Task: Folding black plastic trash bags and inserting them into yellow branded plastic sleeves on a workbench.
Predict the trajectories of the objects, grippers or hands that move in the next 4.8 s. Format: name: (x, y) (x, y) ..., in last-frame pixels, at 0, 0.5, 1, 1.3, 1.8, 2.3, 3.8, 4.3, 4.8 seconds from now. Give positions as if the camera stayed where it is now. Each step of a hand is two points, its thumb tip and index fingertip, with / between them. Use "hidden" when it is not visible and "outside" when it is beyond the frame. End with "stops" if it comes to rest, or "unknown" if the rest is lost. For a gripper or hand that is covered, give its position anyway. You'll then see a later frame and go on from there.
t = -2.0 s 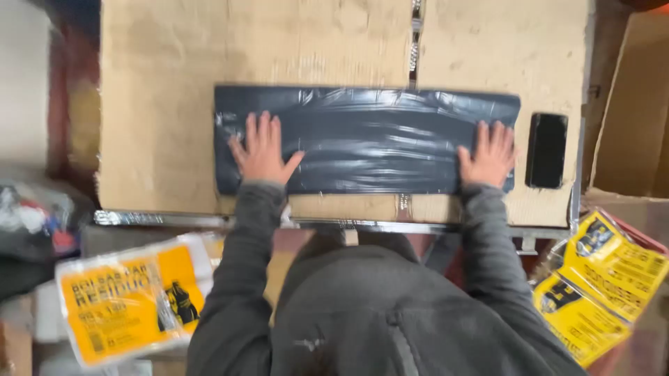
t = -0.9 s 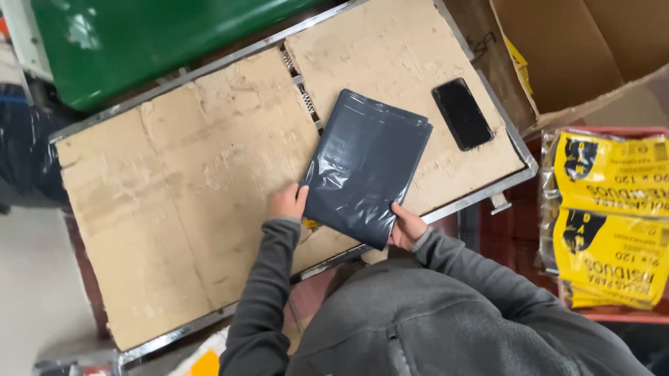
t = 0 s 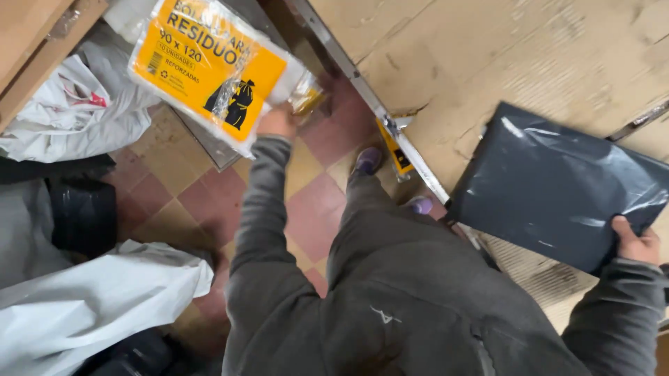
black plastic trash bag: (559, 190) (575, 190) (566, 190) (573, 206) (549, 230) (562, 157) (523, 155) (643, 258) outside
yellow printed plastic sleeve: (214, 71) (218, 59) (232, 57) outside outside outside outside outside outside
left hand: (297, 117)/(290, 112) (271, 100)/(269, 96) (218, 59)/(224, 60) outside (555, 67)/(560, 52) (474, 63)/(482, 43) (478, 113)/(506, 106) (538, 191)/(551, 195) (613, 109)/(627, 106)
right hand: (617, 218)/(620, 216) (623, 233)/(625, 227) (623, 231)/(637, 217) (621, 257)/(626, 246) (599, 284)/(606, 270) (608, 203)/(611, 190) (593, 169)/(600, 167) (664, 325)/outside outside

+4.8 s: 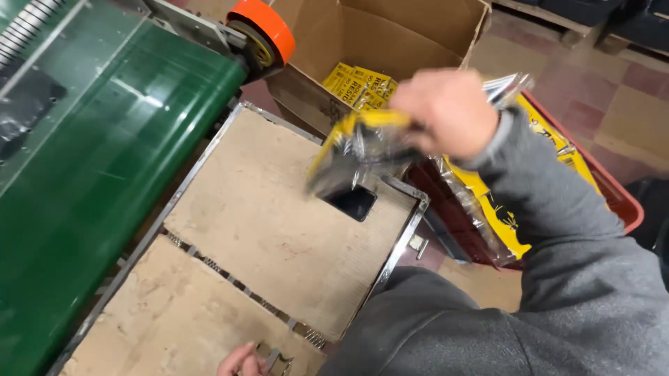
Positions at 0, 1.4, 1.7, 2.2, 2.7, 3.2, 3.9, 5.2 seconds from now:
black plastic trash bag: (23, 110) (23, 110) (61, 266) outside outside (226, 343) (230, 331) (254, 345)
left hand: (245, 356)/(240, 351) (100, 327)/(120, 305) (109, 354)/(123, 334) outside outside outside (183, 361)/(150, 370) outside
right hand: (399, 134)/(396, 117) (361, 319)/(363, 315) (359, 298)/(357, 295) (309, 271)/(302, 257) (290, 205)/(297, 208) (366, 254)/(375, 255) (205, 212)/(209, 182) (244, 205)/(244, 198)

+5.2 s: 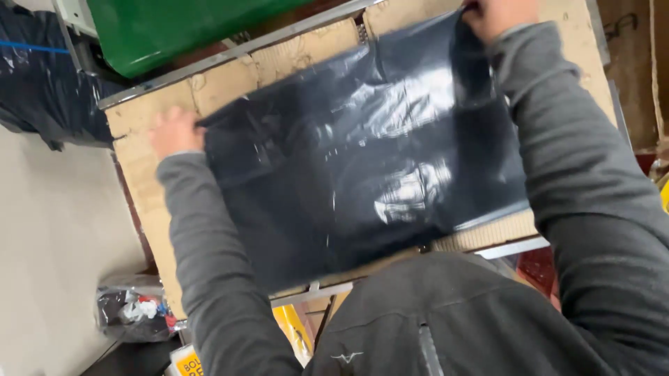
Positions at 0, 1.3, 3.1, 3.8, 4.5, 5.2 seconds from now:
black plastic trash bag: (361, 157) (387, 163) (395, 145) (380, 160) (396, 200) (327, 192)
yellow printed plastic sleeve: (193, 360) (193, 360) (216, 370) (219, 370) (184, 168) (214, 148)
left hand: (202, 132)/(195, 122) (316, 246)/(311, 231) (265, 348)/(256, 352) outside (265, 193)/(264, 184) (252, 224)/(243, 221)
right hand: (473, 19)/(479, 12) (390, 203)/(380, 173) (441, 115)/(432, 110) (427, 142)/(418, 127) (454, 181)/(447, 164) (383, 185)/(381, 178)

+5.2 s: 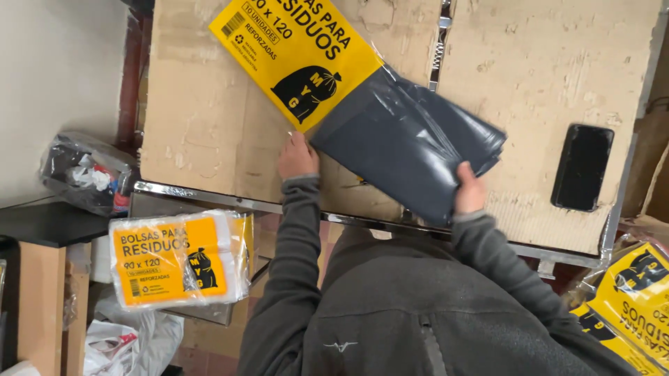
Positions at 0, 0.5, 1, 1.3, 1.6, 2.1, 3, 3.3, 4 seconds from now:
black plastic trash bag: (408, 144) (381, 162) (405, 177) (455, 94) (454, 58) outside hidden hidden hidden
yellow printed plastic sleeve: (296, 52) (345, 31) (401, 99) (438, 46) (427, 57) (667, 105) outside outside hidden
left hand: (307, 144)/(301, 138) (314, 126)/(311, 105) (353, 175)/(368, 154) (399, 124)/(409, 103) (428, 161)/(437, 149) (396, 122)/(399, 113) (460, 31)/(458, 29) outside outside
right hand: (463, 162)/(458, 157) (427, 90)/(434, 83) (465, 164)/(467, 159) (525, 107)/(516, 112) (461, 140)/(432, 145) outside (617, 138)/(608, 144) (534, 135)/(541, 136) (515, 147)/(522, 150)

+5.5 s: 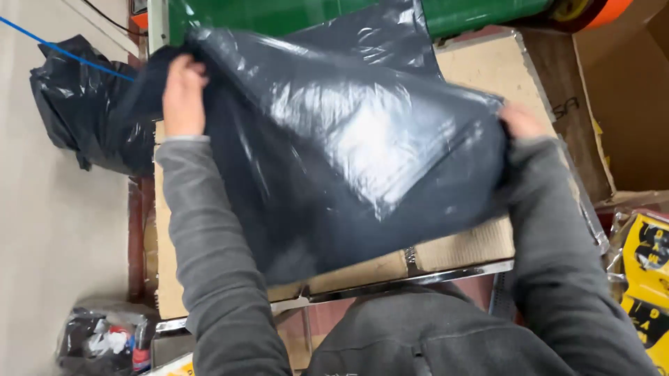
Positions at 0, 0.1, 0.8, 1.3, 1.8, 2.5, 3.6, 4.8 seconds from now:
black plastic trash bag: (340, 146) (346, 140) (350, 125) (351, 136) (364, 121) (384, 123) (406, 158) (406, 202)
left hand: (190, 87)/(179, 72) (221, 129)/(201, 128) (269, 195)/(253, 183) (319, 125)/(311, 114) (214, 145)/(228, 152) (230, 138)/(229, 133) (308, 260)/(295, 235) (382, 173)/(368, 167)
right hand: (500, 117)/(493, 118) (482, 113)/(478, 120) (483, 163)/(498, 156) (422, 66)/(439, 43) (470, 114)/(463, 106) unknown

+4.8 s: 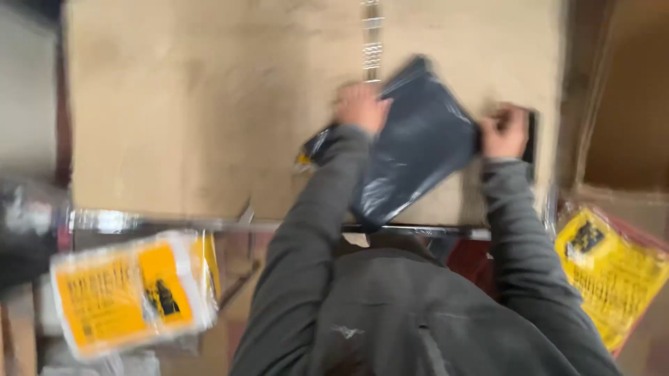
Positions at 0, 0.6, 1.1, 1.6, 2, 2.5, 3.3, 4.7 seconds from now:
black plastic trash bag: (408, 141) (403, 124) (412, 122) (406, 145) (400, 166) (362, 179) (315, 160) (451, 27)
yellow printed plastic sleeve: (131, 296) (118, 332) (123, 318) (124, 293) (125, 162) (200, 71) (232, 31) (454, 20)
left hand: (390, 101)/(375, 92) (209, 290)/(207, 287) (197, 297)/(192, 298) (103, 310)/(108, 305) (219, 143)/(216, 135) (257, 121)/(252, 117) (223, 127)/(217, 114) (367, 131)/(366, 112)
right hand: (476, 121)/(495, 103) (447, 112)/(445, 98) (457, 120)/(456, 110) unknown

